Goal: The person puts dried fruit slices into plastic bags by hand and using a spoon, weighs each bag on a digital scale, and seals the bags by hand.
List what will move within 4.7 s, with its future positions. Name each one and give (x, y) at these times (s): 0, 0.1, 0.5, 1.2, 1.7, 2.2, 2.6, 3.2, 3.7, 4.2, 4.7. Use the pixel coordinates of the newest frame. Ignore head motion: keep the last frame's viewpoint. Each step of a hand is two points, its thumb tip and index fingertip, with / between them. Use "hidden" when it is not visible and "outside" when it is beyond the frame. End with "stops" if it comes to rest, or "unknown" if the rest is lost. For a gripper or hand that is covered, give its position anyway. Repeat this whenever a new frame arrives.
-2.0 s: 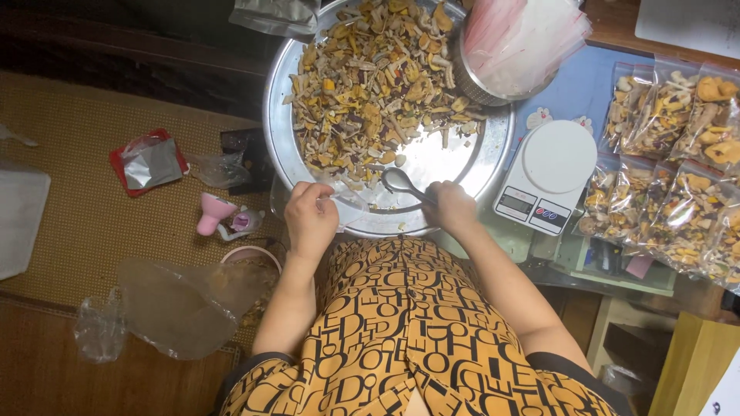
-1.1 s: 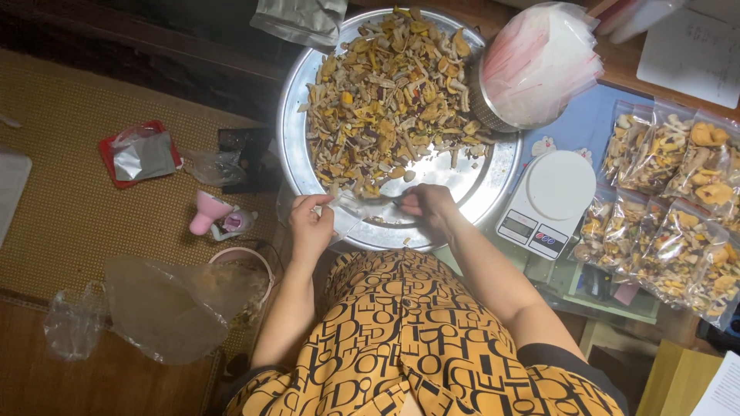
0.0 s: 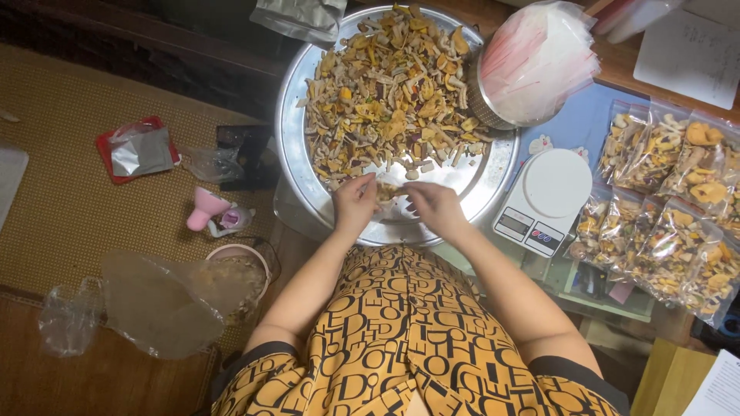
metal spoon: (401, 192) (393, 200) (428, 199) (435, 150) (399, 188) (404, 182) (408, 143) (414, 154) (382, 186) (399, 186) (409, 145)
clear zip bag for fruit slices: (382, 199) (379, 199) (373, 199) (373, 194) (377, 199) (358, 198) (353, 196) (366, 194) (357, 198) (337, 209) (340, 200)
left hand: (373, 184)/(374, 175) (372, 185)/(373, 177) (357, 187)/(359, 180) (359, 184)/(360, 177) (364, 185)/(365, 176) (342, 188)/(345, 181) (338, 188)/(338, 181) (349, 182)/(350, 176) (343, 186)/(344, 178) (315, 192)/(319, 186) (323, 189)/(325, 183)
right hand: (411, 191)/(406, 184) (400, 211)/(394, 198) (458, 182)/(451, 184) (470, 138)/(467, 136) (408, 186)/(405, 182) (425, 169)/(424, 169) (434, 131)/(430, 128) (445, 144)/(441, 143) (405, 193)/(398, 184) (422, 173)/(419, 174) (441, 132)/(438, 130)

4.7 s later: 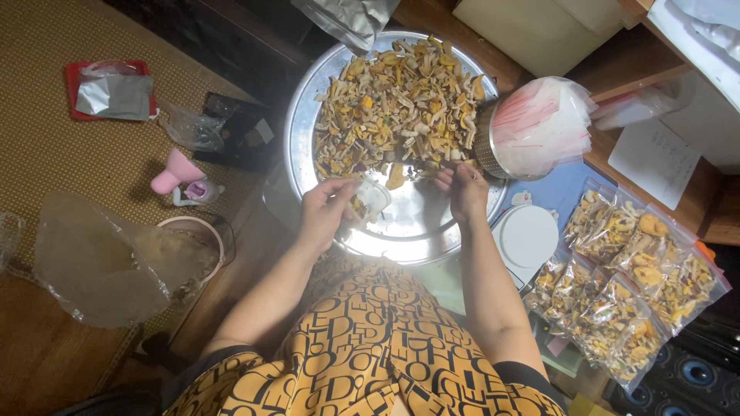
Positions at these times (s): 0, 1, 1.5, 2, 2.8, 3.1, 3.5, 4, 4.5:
metal spoon: (430, 168) (438, 199) (427, 168) (445, 165) (463, 191) (423, 212) (450, 200) stops
clear zip bag for fruit slices: (367, 201) (369, 205) (357, 202) (371, 196) (375, 197) (378, 190) (369, 183) (397, 179) (395, 185)
left hand: (354, 187)/(356, 181) (353, 187)/(359, 180) (339, 186)/(344, 180) (357, 178)/(361, 171) (362, 171)/(366, 166) (367, 173)/(370, 166) (367, 169)/(369, 160) (397, 171)/(399, 164) (395, 174)/(399, 168)
right hand: (462, 164)/(459, 162) (467, 195)/(462, 193) (445, 165)/(440, 162) (474, 163)/(469, 162) (481, 196)/(476, 193) (442, 208)/(435, 205) (444, 208)/(453, 201) (421, 204)/(424, 210) (422, 194)/(449, 163)

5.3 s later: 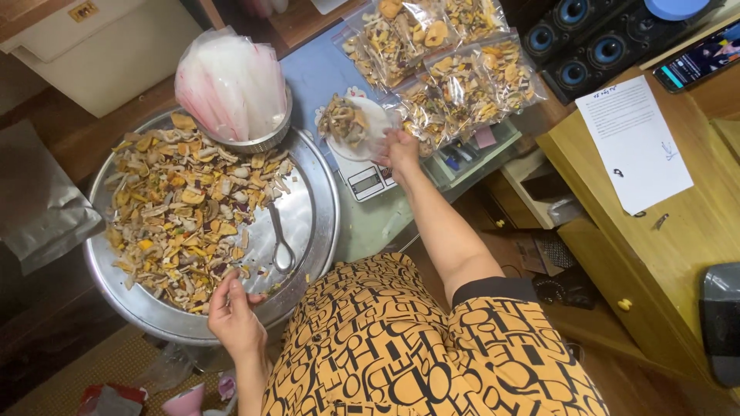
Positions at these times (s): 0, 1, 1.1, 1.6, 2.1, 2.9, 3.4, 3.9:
clear zip bag for fruit slices: (353, 125) (354, 125) (354, 125) (349, 122) (282, 281) (292, 294) stops
left hand: (235, 284)/(233, 273) (229, 289)/(227, 279) (229, 290)/(226, 280) (236, 288)/(234, 277) (274, 289)/(255, 255) (281, 288)/(278, 278) (286, 292)/(283, 289) (292, 283)/(289, 281)
right hand: (389, 137)/(383, 131) (410, 164)/(411, 164) (407, 160)/(409, 163) (370, 147)/(371, 141) (299, 258)/(293, 257) (294, 276)/(290, 274) (297, 277)/(295, 279) (293, 278)/(292, 280)

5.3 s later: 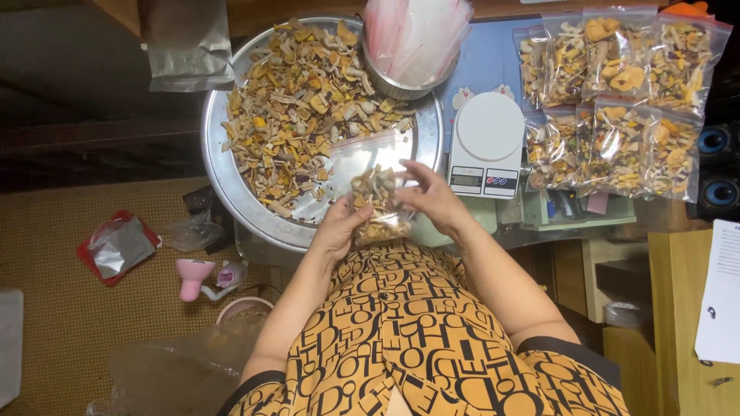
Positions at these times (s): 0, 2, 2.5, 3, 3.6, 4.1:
clear zip bag for fruit slices: (375, 194) (681, 58) (684, 79) stops
clear zip bag for fruit slices: hidden hidden hidden hidden (355, 238) (345, 193)
right hand: (386, 191)/(399, 163) (704, 79)/(737, 74) (512, 75)/(513, 67) (471, 58)/(470, 65) (372, 188)/(374, 193) (399, 161)/(400, 150)

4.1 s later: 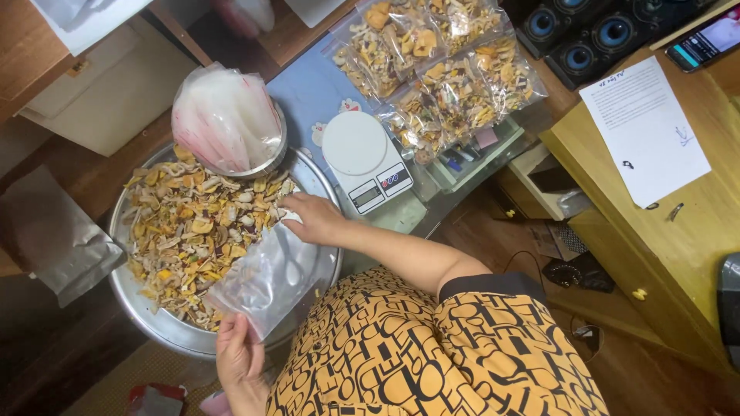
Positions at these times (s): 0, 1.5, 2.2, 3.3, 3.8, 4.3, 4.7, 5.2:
metal spoon: (290, 251) (290, 251) (290, 251) (309, 217) (281, 197) (267, 226) (259, 257) (258, 202)
clear zip bag for fruit slices: (264, 281) (251, 291) (240, 369) (289, 334) (274, 316) (277, 287) (280, 281) (273, 282)
left hand: (240, 320)/(238, 318) (256, 322)/(253, 311) (229, 376)/(224, 362) (272, 342)/(268, 331) (270, 330)/(265, 320) (259, 291)/(254, 284) (259, 290)/(254, 284) (258, 296)/(251, 289)
right hand: (285, 225)/(280, 216) (284, 268)/(278, 270) (286, 241)/(292, 215) (304, 202)/(309, 200) (281, 184)/(281, 180) (269, 214)/(270, 212) (273, 248)/(262, 248) (258, 190)/(257, 187)

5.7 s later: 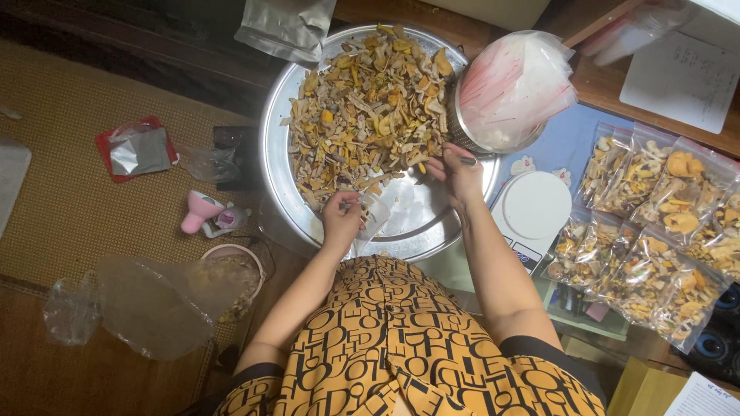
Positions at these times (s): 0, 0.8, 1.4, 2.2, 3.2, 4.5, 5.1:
metal spoon: (437, 159) (412, 202) (428, 146) (399, 207) (313, 201) (406, 198) (406, 224)
clear zip bag for fruit slices: (370, 216) (365, 226) (359, 221) (368, 222) (241, 269) (356, 217) (332, 220)
left hand: (356, 206)/(358, 196) (351, 216)/(353, 204) (346, 214)/(347, 202) (356, 209)/(357, 197) (222, 270)/(215, 259) (346, 202)/(349, 188) (312, 215)/(312, 203)
right hand: (447, 150)/(447, 146) (426, 199)/(418, 191) (435, 140)/(433, 138) (408, 202)/(404, 194) (327, 198)/(326, 195) (427, 192)/(425, 183) (426, 208)/(417, 205)

